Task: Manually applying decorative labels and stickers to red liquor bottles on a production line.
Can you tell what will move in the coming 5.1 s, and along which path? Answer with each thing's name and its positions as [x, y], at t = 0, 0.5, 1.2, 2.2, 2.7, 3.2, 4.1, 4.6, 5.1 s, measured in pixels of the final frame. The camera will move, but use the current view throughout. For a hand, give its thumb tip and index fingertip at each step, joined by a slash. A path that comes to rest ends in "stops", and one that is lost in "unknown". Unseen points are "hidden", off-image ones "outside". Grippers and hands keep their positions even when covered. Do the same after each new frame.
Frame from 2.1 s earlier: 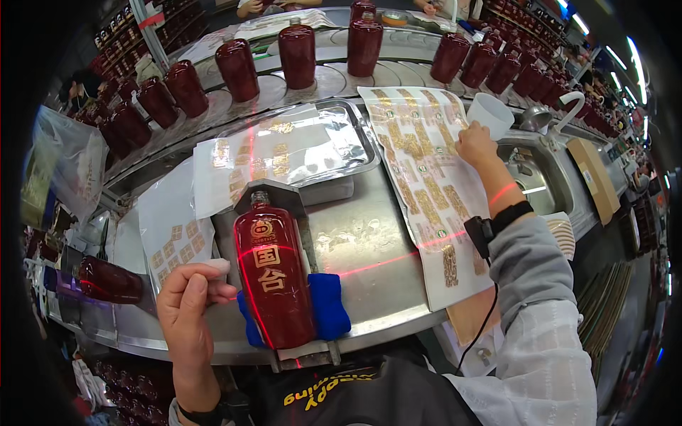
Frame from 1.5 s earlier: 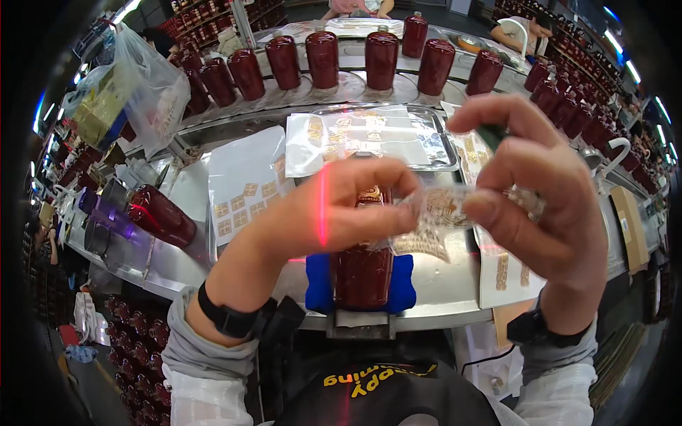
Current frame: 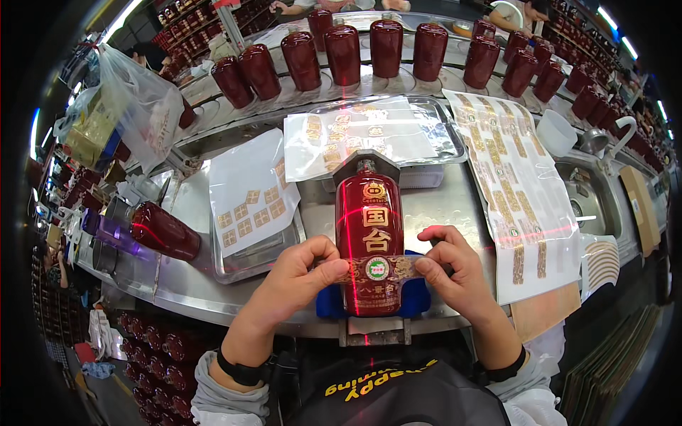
dark green squeegee card: [443, 256] [444, 263] [439, 262] [437, 262] [425, 264] [417, 261] stops
left hand: [346, 267]/[337, 269] [346, 262]/[338, 270] [347, 264]/[336, 267] [347, 263]/[336, 271] [346, 259]/[336, 243] [363, 268]/[336, 215] stops
right hand: [419, 265]/[423, 268] [418, 265]/[425, 271] [412, 265]/[420, 266] [411, 265]/[419, 266] [405, 269]/[412, 228] [392, 265]/[401, 225] [394, 265]/[403, 225] [393, 268]/[403, 225] [391, 270]/[402, 224]

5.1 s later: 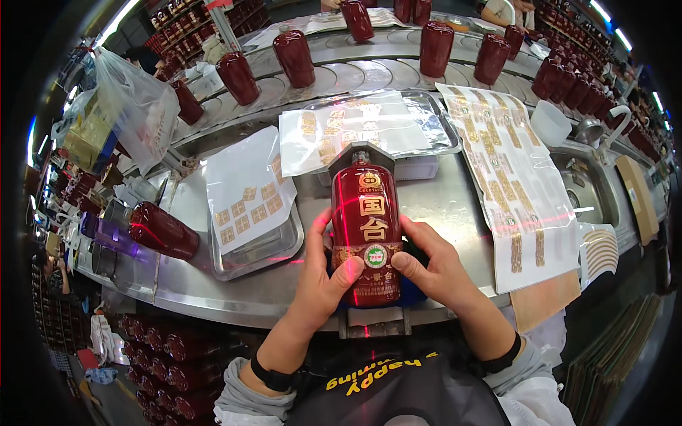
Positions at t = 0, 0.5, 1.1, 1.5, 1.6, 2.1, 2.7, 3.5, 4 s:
dark green squeegee card: [415, 252] [415, 252] [415, 251] [416, 244] [443, 230] [393, 325] [412, 255] stops
left hand: [360, 259]/[335, 209] [360, 263]/[332, 211] [363, 283]/[330, 214] [362, 281]/[328, 216] [365, 282]/[329, 216] [361, 304]/[329, 231] [345, 258]/[334, 220] [350, 262]/[338, 219] [381, 310]/[334, 248]

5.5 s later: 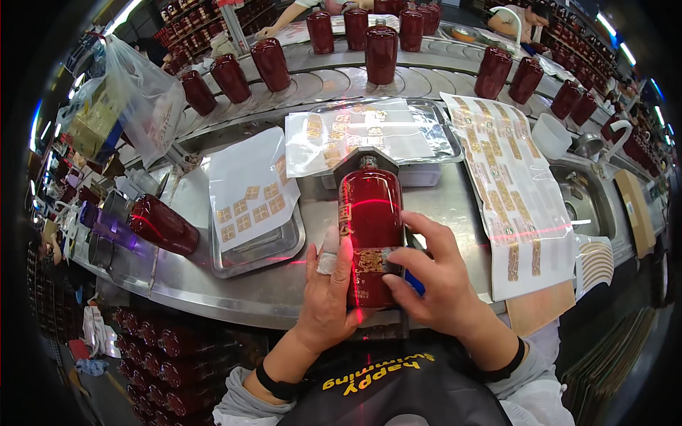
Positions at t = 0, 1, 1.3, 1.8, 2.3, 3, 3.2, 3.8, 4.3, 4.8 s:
gold band label with green emblem: [367, 260] [373, 257] [372, 257] [376, 258] [375, 260] [368, 260] [364, 260] [352, 259] [363, 260] [364, 260]
dark green squeegee card: hidden [413, 267] [413, 267] [429, 270] [433, 265] [414, 264] [418, 271] [426, 261] [399, 250] [411, 239]
left hand: [379, 299]/[343, 237] [377, 298]/[350, 237] [380, 298]/[347, 236] [379, 298]/[347, 238] [380, 299]/[342, 238] [375, 302]/[334, 238] [367, 302]/[328, 237] [375, 296]/[413, 264] [378, 302]/[337, 242] [366, 301]/[329, 246]
right hand: [397, 277]/[396, 257] [394, 263]/[400, 248] [400, 263]/[405, 247] [401, 266]/[410, 258] [412, 262]/[417, 260] [413, 251]/[415, 239] [425, 257]/[422, 243] [425, 249]/[427, 237] [408, 279]/[414, 260] [413, 273]/[414, 252]

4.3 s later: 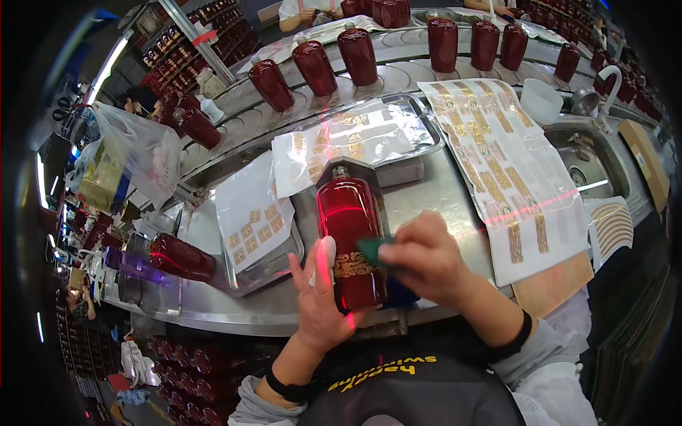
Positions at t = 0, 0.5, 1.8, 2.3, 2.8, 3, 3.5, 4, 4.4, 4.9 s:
gold band label with green emblem: [352, 264] [355, 263] [354, 264] [355, 262] [349, 263] [348, 263] [356, 261] [371, 257] [375, 258] [369, 258]
dark green squeegee card: [375, 251] [387, 239] [400, 280] [359, 280] [362, 246] [377, 257] [369, 309] [371, 308] [371, 314] [360, 278]
left hand: [376, 302]/[321, 251] [365, 302]/[317, 256] [363, 300]/[309, 254] [357, 307]/[312, 256] [362, 303]/[309, 252] [365, 303]/[308, 251] [364, 306]/[307, 255] [369, 303]/[314, 247] [370, 301]/[316, 247] [370, 302]/[323, 246]
right hand: [391, 277]/[389, 258] [397, 270]/[389, 251] [412, 290]/[406, 272] [384, 294]/[375, 280] [378, 277]/[372, 261] [387, 273]/[377, 257] [376, 294]/[364, 279] [385, 299]/[368, 282] [391, 317]/[376, 302] [379, 295]/[367, 283]

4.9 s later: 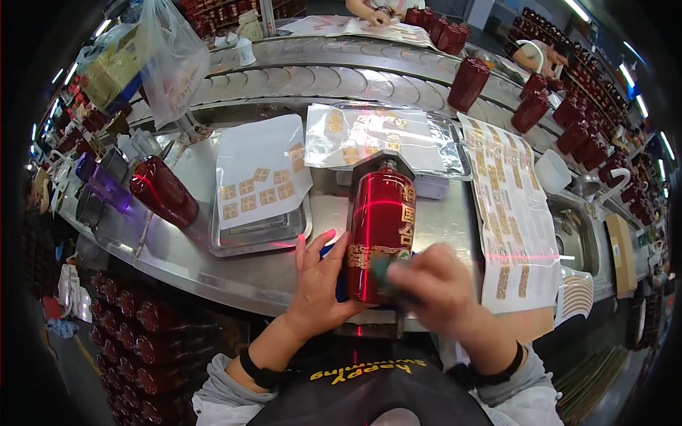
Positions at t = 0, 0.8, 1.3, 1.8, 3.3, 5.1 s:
red liquor bottle with gold lettering: [382, 233] [382, 234] [382, 231] [383, 230] [353, 227] [386, 234]
gold band label with green emblem: [384, 257] [388, 259] [391, 259] hidden [347, 245] [393, 260]
dark green squeegee card: [388, 275] [375, 320] [363, 321] [392, 267] [558, 328] [432, 282]
thin gold strip sticker: hidden hidden hidden hidden [567, 317] [388, 309]
left hand: [368, 300]/[344, 231] [366, 303]/[349, 235] [374, 299]/[352, 235] [380, 302]/[357, 243] [332, 295]/[305, 225] [382, 313]/[377, 295]
right hand: [400, 296]/[399, 281] [398, 324]/[390, 306] [389, 313]/[382, 298] [394, 259]/[395, 234] [567, 322]/[570, 314] [406, 319]/[408, 308]

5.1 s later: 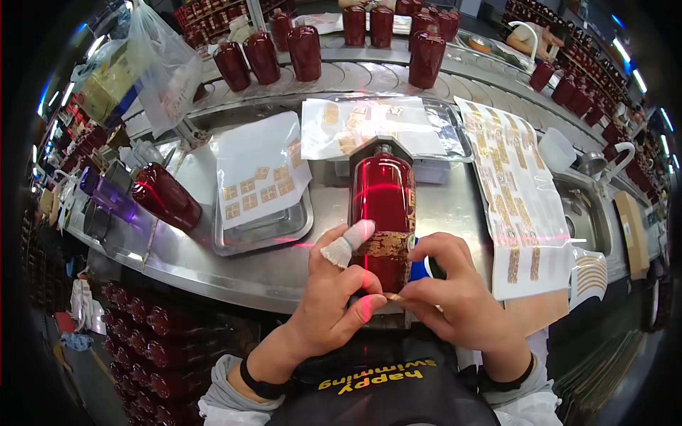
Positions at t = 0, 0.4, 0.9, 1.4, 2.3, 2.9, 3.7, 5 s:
gold band label with green emblem: [392, 245] [396, 246] [398, 244] [398, 245] [395, 243] [395, 243] [395, 243] [378, 245]
dark green squeegee card: [435, 266] [462, 262] [448, 278] [424, 302] [449, 285] [447, 277] [460, 277] [434, 270]
thin gold strip sticker: [391, 297] [422, 285] [417, 299] [403, 312] [423, 300] [417, 299] [429, 294] [391, 302]
left hand: [385, 302]/[379, 283] [393, 289]/[379, 238] [379, 295]/[342, 222] [382, 278]/[348, 214] [383, 300]/[405, 283] [341, 305]/[353, 280] [390, 294]/[411, 289] [360, 292]/[359, 262]
right hand: [411, 307]/[411, 294] [430, 299]/[433, 286] [424, 306]/[428, 297] [409, 320]/[415, 316] [425, 308]/[430, 299] [422, 307]/[425, 297] [435, 304]/[437, 294] [408, 311]/[401, 303]

